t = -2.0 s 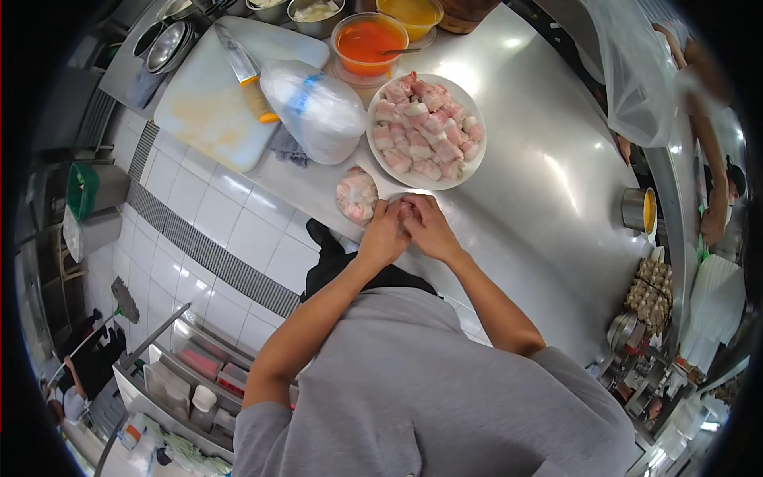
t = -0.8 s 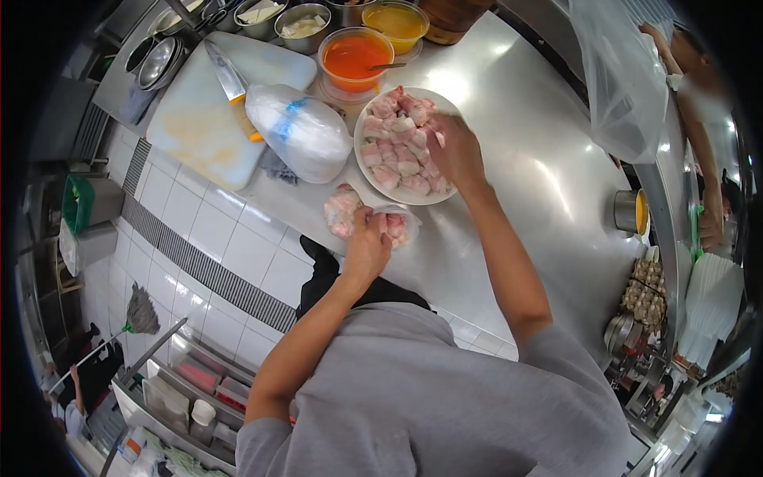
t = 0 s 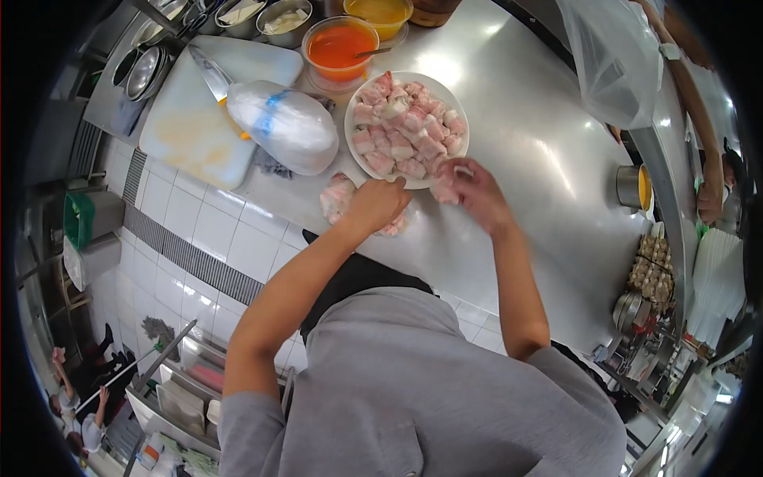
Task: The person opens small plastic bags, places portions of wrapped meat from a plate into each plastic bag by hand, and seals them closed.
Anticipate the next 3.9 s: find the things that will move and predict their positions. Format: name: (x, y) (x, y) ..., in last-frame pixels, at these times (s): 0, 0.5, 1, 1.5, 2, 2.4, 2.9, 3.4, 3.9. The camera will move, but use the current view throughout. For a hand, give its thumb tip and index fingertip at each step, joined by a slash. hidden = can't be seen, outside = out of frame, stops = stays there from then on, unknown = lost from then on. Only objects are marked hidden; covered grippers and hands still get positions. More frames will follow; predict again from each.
small clear plastic bag: (390, 222) (391, 221) (399, 214) (398, 206) (397, 204) (397, 207) (398, 206) (397, 211) (394, 211)
portion of bacon-wrapped meat: (447, 182) (402, 220) (402, 217) hidden hidden hidden hidden hidden hidden
left hand: (398, 203)/(397, 199) (405, 200)/(401, 195) (396, 206)/(387, 194) (408, 234)/(414, 216) (400, 230)/(407, 215) (390, 230)/(385, 217) (382, 216)/(384, 206) (381, 231)/(385, 218) (383, 231)/(385, 218)
right hand: (450, 179)/(446, 162) (402, 219)/(410, 207) (410, 214)/(412, 204) (421, 203)/(422, 201) (419, 200)/(421, 200) (437, 174)/(439, 160) (433, 175)/(431, 157) (433, 178)/(426, 159) (438, 183)/(426, 167)

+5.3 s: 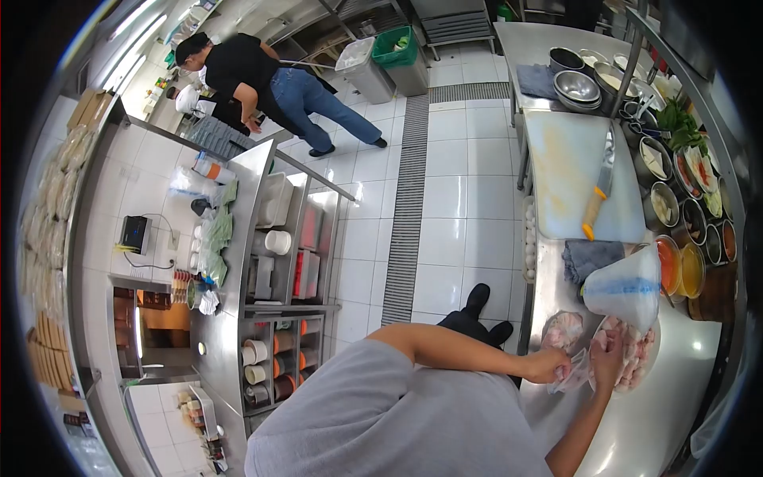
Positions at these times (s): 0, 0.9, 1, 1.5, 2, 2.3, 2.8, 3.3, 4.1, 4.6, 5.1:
portion of bacon-wrapped meat: (603, 342) (582, 379) (577, 376) (571, 369) hidden hidden hidden hidden hidden hidden hidden
portion of bacon-wrapped meat: hidden (600, 366) (600, 366) (600, 366) (600, 364) (596, 368) (597, 379) (601, 387) (574, 372) hidden hidden
left hand: (554, 376)/(562, 376) (566, 377)/(585, 360) (569, 372)/(586, 359) (570, 364)/(586, 356) (571, 365)/(587, 359) (571, 365)/(583, 361) (567, 368)/(580, 365) (570, 368)/(583, 364) (567, 369)/(585, 361) (576, 372)/(593, 362) (575, 398)/(583, 391)
right hand: (593, 343)/(602, 333) (579, 377)/(590, 374) (575, 378)/(586, 374) (569, 372)/(577, 365) (584, 367)/(599, 357) (588, 379)/(594, 363) (591, 390)/(596, 375) (602, 389)/(609, 378) (569, 382)/(574, 378) (581, 395)/(584, 393) (591, 397)/(595, 396)

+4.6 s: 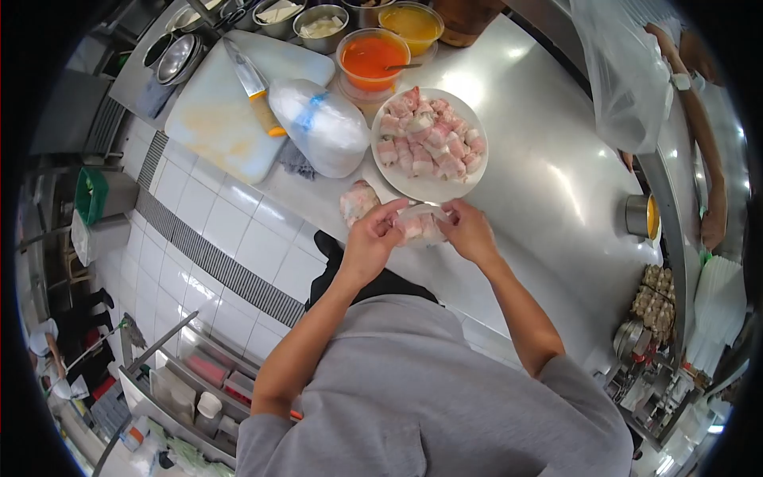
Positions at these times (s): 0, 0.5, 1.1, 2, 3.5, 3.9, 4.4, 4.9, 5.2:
small clear plastic bag: (420, 225) (412, 229) (316, 306) (220, 376) (293, 299) (288, 256) (292, 201) (290, 194) (296, 203)
left hand: (400, 232)/(404, 202) (433, 242)/(432, 229) (304, 372)/(228, 315) (231, 388)/(215, 376) (266, 300)/(231, 271) (291, 266)/(240, 229) (286, 203)/(268, 166) (281, 202)/(265, 175) (281, 196)/(287, 187)
right hand: (441, 225)/(443, 219) (436, 232)/(440, 224) (308, 339)/(281, 306) (172, 371)/(197, 380) (286, 307)/(267, 310) (287, 264)/(277, 260) (294, 201)/(280, 186) (293, 186)/(287, 179) (295, 190)/(288, 185)

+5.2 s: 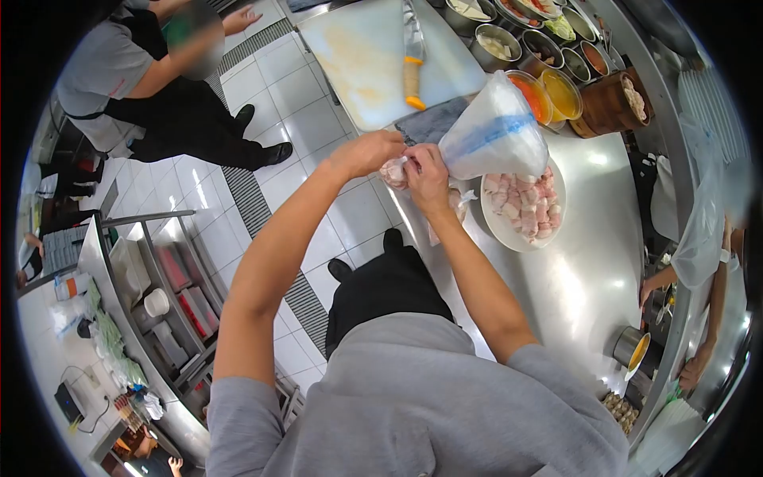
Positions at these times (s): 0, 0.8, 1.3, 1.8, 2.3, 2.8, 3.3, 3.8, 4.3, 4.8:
small clear plastic bag: (396, 172) (393, 171) (415, 216) (473, 272) (466, 255) (459, 254) stops
small clear plastic bag: hidden hidden hidden hidden hidden hidden (627, 194) (312, 246) (351, 248) (389, 244)
left hand: (390, 157)/(399, 153) (391, 177)/(409, 154) (424, 222)/(430, 214) (476, 277)/(482, 269) (469, 257)/(479, 232) (474, 190)/(443, 137) (433, 174)/(422, 147) (283, 247)/(288, 265) (338, 260)/(334, 278) (374, 257)/(351, 242)
right hand: (409, 160)/(409, 152) (407, 174)/(413, 174) (431, 218)/(437, 213) (482, 271)/(491, 273) (539, 163)/(566, 141) (549, 112)/(553, 109) unknown

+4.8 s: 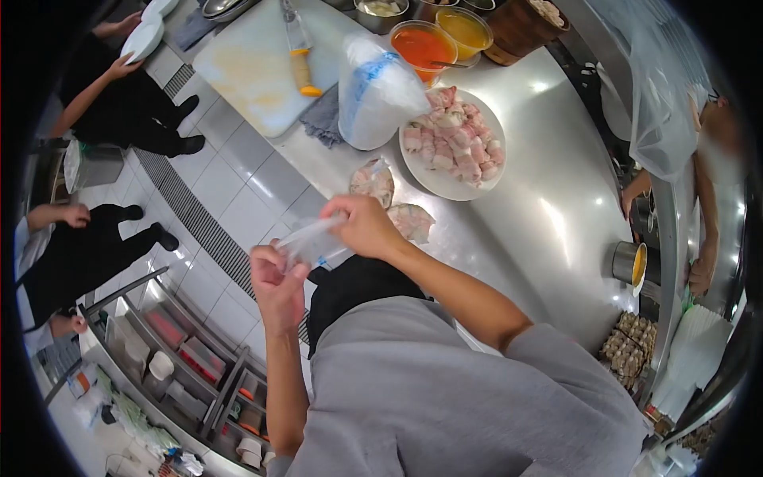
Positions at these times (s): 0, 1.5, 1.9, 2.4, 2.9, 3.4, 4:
small clear plastic bag: (310, 240) (339, 244) (333, 247) (351, 241) (347, 219) (337, 178) (322, 182)
portion of bacon-wrapped meat: hidden hidden (479, 122) (446, 119) (466, 121) (350, 163) (323, 180)
left hand: (293, 259)/(267, 251) (320, 248)/(318, 232) (314, 249)/(309, 235) (331, 244)/(327, 228) (329, 228)/(323, 209) (337, 188)/(327, 165) (335, 192)/(315, 167)
right hand: (335, 229)/(327, 218) (446, 137)/(463, 123) (470, 134)/(476, 113) (439, 140)/(439, 112) (460, 120)/(460, 109) (341, 175)/(341, 156) (324, 188)/(313, 170)

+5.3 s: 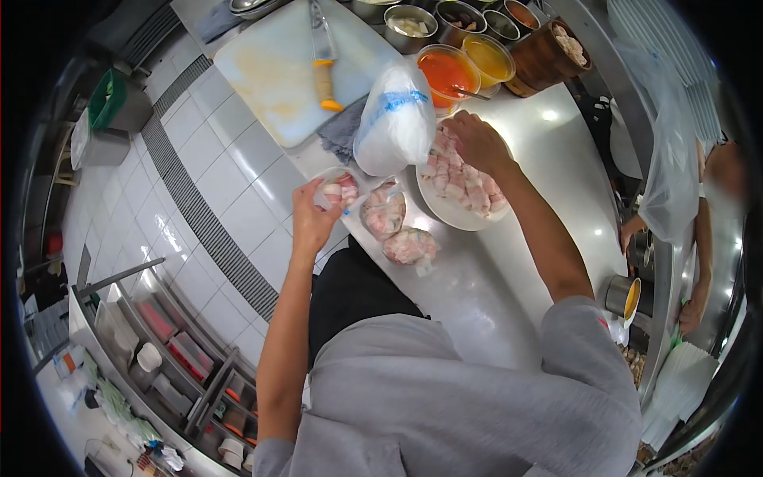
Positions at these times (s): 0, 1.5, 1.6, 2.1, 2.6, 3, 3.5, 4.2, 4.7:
portion of bacon-wrapped meat: (449, 131) (354, 207) (342, 194) (337, 192) hidden hidden hidden hidden hidden
left hand: (341, 204)/(319, 178) (341, 205)/(321, 178) (342, 206)/(323, 179) (344, 203)/(330, 177) (342, 200)/(334, 172) (329, 201)/(324, 175) (347, 198)/(338, 186) (329, 190)/(328, 172) (328, 200)/(333, 178)
right hand: (461, 145)/(446, 127) (358, 212)/(350, 192) (338, 203)/(339, 183) (344, 195)/(346, 181) (352, 195)/(354, 185) (344, 197)/(344, 184) (359, 182)/(360, 182) (334, 200)/(333, 191) (429, 207)/(431, 187)

